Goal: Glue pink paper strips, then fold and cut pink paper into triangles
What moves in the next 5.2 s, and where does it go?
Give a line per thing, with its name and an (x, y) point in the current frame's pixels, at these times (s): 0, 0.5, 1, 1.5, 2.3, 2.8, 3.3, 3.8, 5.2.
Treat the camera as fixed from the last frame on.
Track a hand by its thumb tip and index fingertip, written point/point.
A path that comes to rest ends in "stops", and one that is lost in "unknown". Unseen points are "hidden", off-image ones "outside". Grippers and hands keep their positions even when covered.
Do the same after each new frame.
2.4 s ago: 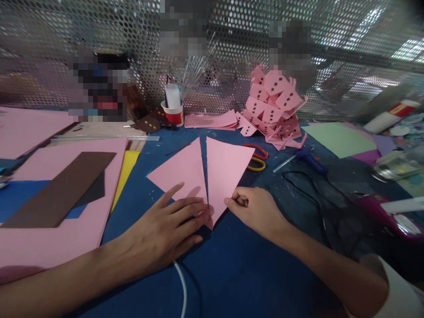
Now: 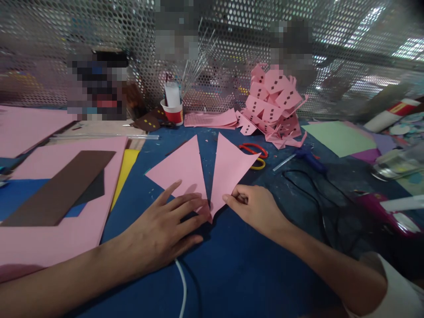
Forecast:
right hand: (226, 196)/(236, 208) (230, 198)/(240, 209) (230, 198)/(240, 209) (230, 199)/(241, 209) (232, 201)/(244, 210) stops

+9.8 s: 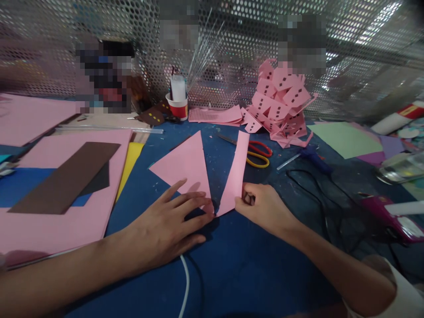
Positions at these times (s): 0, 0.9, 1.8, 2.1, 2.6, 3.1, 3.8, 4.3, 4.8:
pink paper triangle: (185, 166) (186, 166) (183, 164) (183, 170) (185, 175) (183, 181) (199, 203) (202, 193) (200, 192)
pink paper triangle: (237, 170) (239, 170) (238, 162) (229, 166) (231, 165) (231, 162) (255, 146) (273, 148) (265, 154)
left hand: (204, 234)/(215, 219) (204, 235)/(215, 219) (207, 220)/(212, 211) (213, 222)/(214, 221) (215, 237)/(216, 227) (219, 228)/(209, 228) (198, 215)/(209, 208) (195, 196)/(188, 165) (189, 187)/(192, 171)
right hand: (239, 199)/(247, 206) (238, 197)/(245, 205) (234, 190)/(242, 205) (231, 193)/(240, 207) (230, 193)/(239, 207) (230, 194)/(239, 209) (251, 181)/(259, 199) (268, 180)/(278, 198) (263, 183)/(273, 200)

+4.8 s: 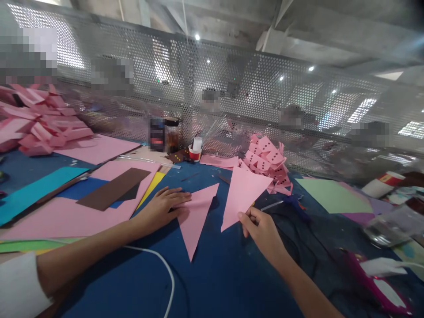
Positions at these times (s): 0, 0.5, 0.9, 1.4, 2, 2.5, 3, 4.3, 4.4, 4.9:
pink paper triangle: (195, 214) (179, 172) (156, 165) (149, 174) (153, 176) stops
pink paper triangle: (242, 192) (239, 195) (233, 199) (229, 206) (219, 223) (211, 221) (204, 219) (208, 218) stops
left hand: (188, 209)/(193, 199) (164, 172)/(166, 163) (142, 162)/(142, 156) (143, 168)/(142, 160) (188, 216)/(197, 212) (187, 217)/(192, 219) (193, 228)/(194, 231) (192, 231)/(192, 234) (192, 232)/(192, 234) (190, 227)/(189, 233)
right hand: (239, 213)/(246, 229) (236, 215)/(245, 233) (233, 220)/(243, 237) (231, 225)/(238, 240) (230, 237)/(230, 249) (234, 221)/(236, 234) (220, 244)/(220, 239) (226, 235)/(226, 241) (227, 235)/(227, 240) (225, 237)/(224, 240)

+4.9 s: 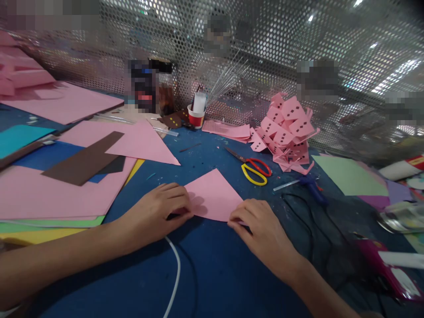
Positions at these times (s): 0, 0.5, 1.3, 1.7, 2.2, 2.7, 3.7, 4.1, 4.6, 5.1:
left hand: (192, 210)/(191, 215) (189, 216)/(187, 214) (181, 207)/(179, 211) (181, 208)/(178, 211) (183, 209)/(181, 210) (199, 213)/(194, 215) (193, 214)/(208, 220) (192, 214)/(212, 218) stops
right hand: (232, 221)/(232, 224) (232, 218)/(232, 223) (232, 218)/(232, 223) (232, 218)/(234, 223) (231, 218)/(235, 223) (231, 219)/(235, 223) (231, 219)/(235, 222) (232, 218)/(236, 222) (239, 221)/(241, 225) (245, 221)/(247, 225)

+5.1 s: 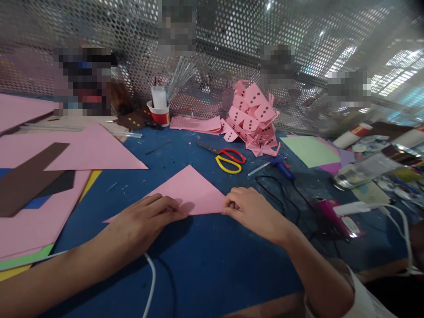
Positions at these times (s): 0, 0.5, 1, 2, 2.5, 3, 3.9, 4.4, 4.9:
right hand: (223, 210)/(226, 213) (228, 208)/(231, 212) (233, 207)/(235, 211) (235, 207)/(238, 211) (237, 207)/(240, 211) (240, 206)/(240, 209) (246, 206)/(242, 208) (236, 207)/(223, 193) (198, 214)/(202, 213)

